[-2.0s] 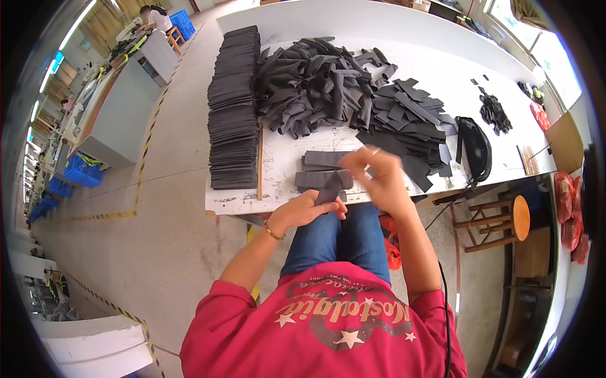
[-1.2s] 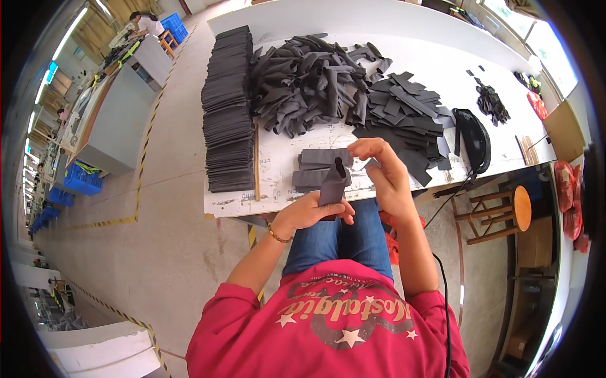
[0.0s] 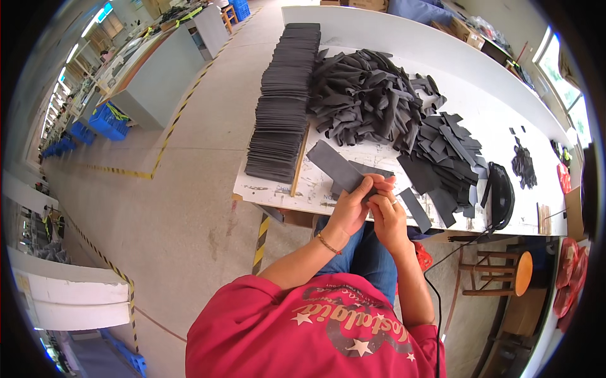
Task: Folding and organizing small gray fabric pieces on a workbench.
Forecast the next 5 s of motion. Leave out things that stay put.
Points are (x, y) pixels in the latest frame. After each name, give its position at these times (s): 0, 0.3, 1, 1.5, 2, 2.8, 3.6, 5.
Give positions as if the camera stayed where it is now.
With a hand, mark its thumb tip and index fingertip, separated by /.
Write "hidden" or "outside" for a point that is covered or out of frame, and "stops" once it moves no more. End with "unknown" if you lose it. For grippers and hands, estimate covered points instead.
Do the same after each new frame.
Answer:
gray fabric sleeve: (343, 171) (339, 172) (342, 174) (359, 170) (366, 178) (363, 171) (369, 171) (392, 177)
flat black insert strip: (415, 209) (415, 209) (415, 209) (415, 209) (415, 209) (415, 209) (415, 209) (402, 200)
left hand: (366, 178)/(382, 178) (344, 158)/(361, 155) (345, 160)/(361, 157) (348, 156)/(364, 147) (339, 164)/(343, 158) (339, 161)/(340, 163) (342, 174)/(339, 171) (365, 164)/(374, 159)
right hand: (371, 204)/(372, 200) (372, 204)/(375, 200) (374, 200)/(376, 196) (380, 183)/(381, 183) (394, 175)/(386, 185) (385, 200)/(383, 186) (385, 179)/(391, 176) (399, 208)/(409, 195)

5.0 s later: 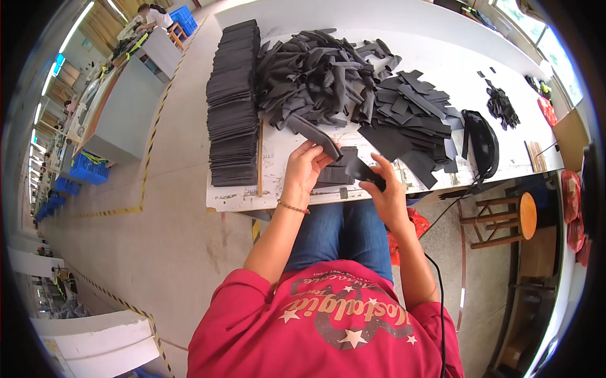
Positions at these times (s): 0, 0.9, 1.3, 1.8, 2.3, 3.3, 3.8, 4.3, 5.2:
gray fabric sleeve: (313, 135) (316, 170) (302, 150) (311, 154) (306, 146) (292, 160) (289, 161) (289, 163) (294, 159)
flat black insert strip: (365, 173) (327, 185) (346, 186) (358, 175) (356, 172) (331, 183) hidden hidden hidden
left hand: (320, 146)/(328, 138) (313, 158)/(324, 160) (298, 147)/(306, 148) (306, 151)/(315, 150) (306, 151)/(310, 144) (318, 156)/(330, 152) (298, 149)/(314, 143) (301, 155)/(316, 148) (299, 148)/(315, 141)
right hand: (365, 182)/(372, 167) (336, 201)/(332, 178) (348, 203)/(343, 178) (351, 181)/(348, 167) (348, 180)/(348, 158) (327, 189)/(331, 172) (337, 193)/(340, 180) (333, 191)/(336, 183) (335, 181)/(337, 177)

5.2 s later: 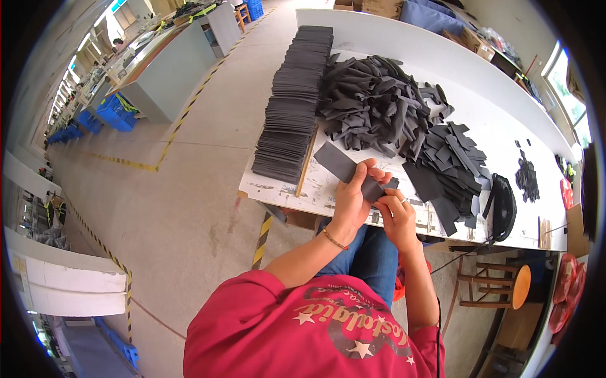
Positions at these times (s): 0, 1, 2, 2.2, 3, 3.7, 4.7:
gray fabric sleeve: (348, 172) (347, 172) (362, 184) (363, 181) (386, 181) stops
gray fabric sleeve: hidden hidden hidden hidden hidden (360, 136) (361, 165)
flat black insert strip: hidden hidden hidden hidden hidden (409, 178) (418, 205)
left hand: (360, 164)/(373, 162) (359, 167)/(373, 164) (338, 156)/(347, 155) (337, 156)/(344, 154) (373, 146)/(374, 137) (351, 130)/(358, 139) (362, 167)/(369, 166)
right hand: (379, 204)/(382, 201) (375, 201)/(377, 199) (389, 196)/(392, 197) (380, 199)/(383, 200) (405, 199)/(410, 198) (410, 195)/(411, 188) (412, 216)/(421, 207)

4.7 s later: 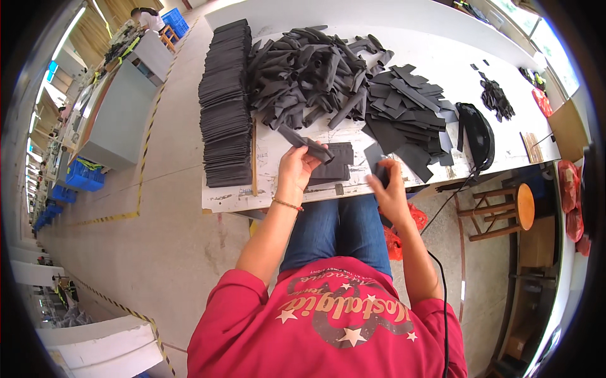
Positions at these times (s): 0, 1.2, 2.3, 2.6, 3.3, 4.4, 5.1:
gray fabric sleeve: (306, 143) (312, 145) (302, 138) (298, 148) (291, 156) (296, 158) (299, 161)
flat black insert strip: (377, 163) (364, 166) (351, 161) (340, 170) hidden hidden hidden
left hand: (307, 144)/(314, 140) (315, 142)/(321, 142) (320, 139)/(319, 134) (320, 144)/(333, 141) (301, 148)/(316, 145) (305, 148)/(320, 146) (308, 149)/(327, 156)
right hand: (375, 176)/(381, 164) (359, 171)/(355, 161) (345, 170)/(347, 146) (338, 177)/(341, 162) (332, 179)/(335, 176) (337, 187)/(341, 182) (335, 188)/(338, 185)

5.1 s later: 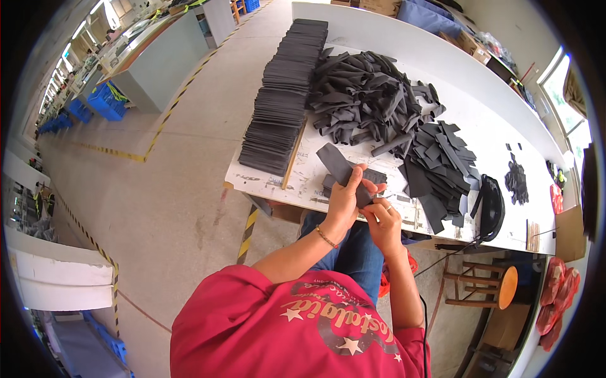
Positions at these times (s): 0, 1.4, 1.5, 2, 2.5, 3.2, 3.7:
gray fabric sleeve: (344, 174) (339, 173) (337, 170) (346, 181) (374, 171) (370, 178) (370, 178)
gray fabric sleeve: (393, 144) (393, 144) (393, 144) (393, 144) (393, 144) (390, 145) (356, 153)
left hand: (357, 167)/(370, 179) (351, 169)/(371, 172) (349, 165)/(370, 165) (326, 154)/(336, 152) (302, 131)/(308, 130) (385, 143)/(382, 143) (356, 152)/(358, 154)
right hand: (364, 211)/(369, 209) (363, 200)/(367, 199) (364, 193)/(367, 197) (375, 192)/(376, 194) (396, 178)/(394, 180) (407, 188)/(411, 183) (415, 195)/(427, 181)

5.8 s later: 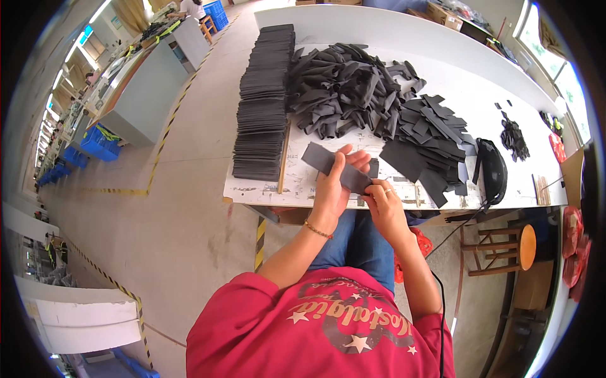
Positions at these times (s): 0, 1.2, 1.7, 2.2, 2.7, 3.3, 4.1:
gray fabric sleeve: (337, 169) (336, 170) (334, 172) (336, 185) (352, 173) (352, 167) (350, 168)
left hand: (342, 156)/(356, 152) (316, 156)/(320, 154) (313, 158)/(316, 152) (307, 162)/(314, 160) (333, 161)/(329, 158) (346, 174)/(346, 155) (309, 97)/(312, 103)
right hand: (365, 198)/(369, 190) (363, 176)/(367, 173) (362, 178)/(364, 177) (361, 187)/(362, 185) (372, 172)/(376, 168) (361, 169)/(366, 152) (394, 172)/(400, 164)

